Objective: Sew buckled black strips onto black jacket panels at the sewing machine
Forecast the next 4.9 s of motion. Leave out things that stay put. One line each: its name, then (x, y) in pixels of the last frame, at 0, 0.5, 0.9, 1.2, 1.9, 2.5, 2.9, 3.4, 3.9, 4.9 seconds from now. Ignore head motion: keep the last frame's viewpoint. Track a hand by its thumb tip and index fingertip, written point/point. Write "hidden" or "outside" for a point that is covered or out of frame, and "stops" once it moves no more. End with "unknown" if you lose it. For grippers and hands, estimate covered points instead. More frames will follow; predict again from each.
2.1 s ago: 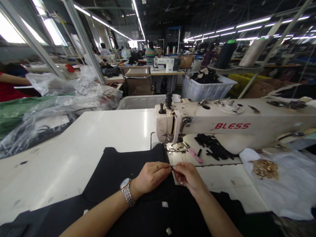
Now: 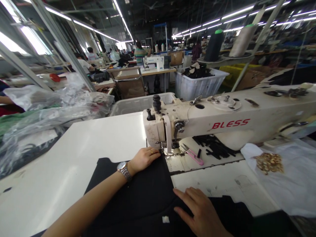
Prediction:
black jacket panel: (141, 201) (140, 202) (141, 202) (141, 202) (141, 200) (142, 198) (142, 198) (143, 195) (143, 194) (131, 202)
small black strip: (161, 151) (161, 152) (162, 152) (162, 152) hidden hidden hidden hidden hidden (150, 151)
left hand: (157, 156)/(161, 155) (157, 156)/(161, 155) (157, 156)/(161, 154) (157, 156)/(161, 155) (157, 155)/(161, 155) (156, 155)/(161, 154) (157, 155)/(161, 155) (158, 154)/(162, 154) (158, 155)/(161, 155) (146, 157)/(151, 158)
right hand: (177, 206)/(173, 192) (175, 206)/(171, 192) (174, 206)/(171, 193) (174, 205)/(172, 192) (173, 203)/(171, 191) (174, 205)/(171, 192) (174, 205)/(171, 192) (177, 205)/(172, 192) (177, 207)/(172, 192) (166, 193)/(167, 194)

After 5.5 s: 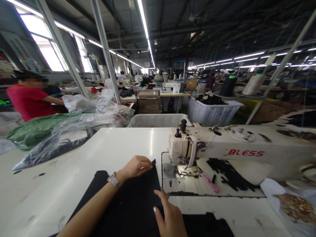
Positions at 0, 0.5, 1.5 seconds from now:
black jacket panel: (131, 211) (98, 197) hidden
left hand: (152, 168)/(154, 170) (64, 129)/(69, 127) (99, 221)/(103, 211)
right hand: (161, 208)/(154, 192) (113, 115)/(98, 114) outside/(206, 230)

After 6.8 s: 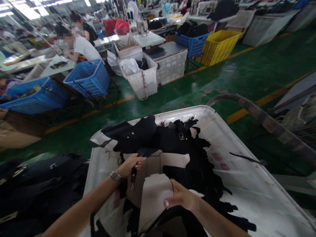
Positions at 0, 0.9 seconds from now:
left hand: (146, 158)/(141, 159) outside

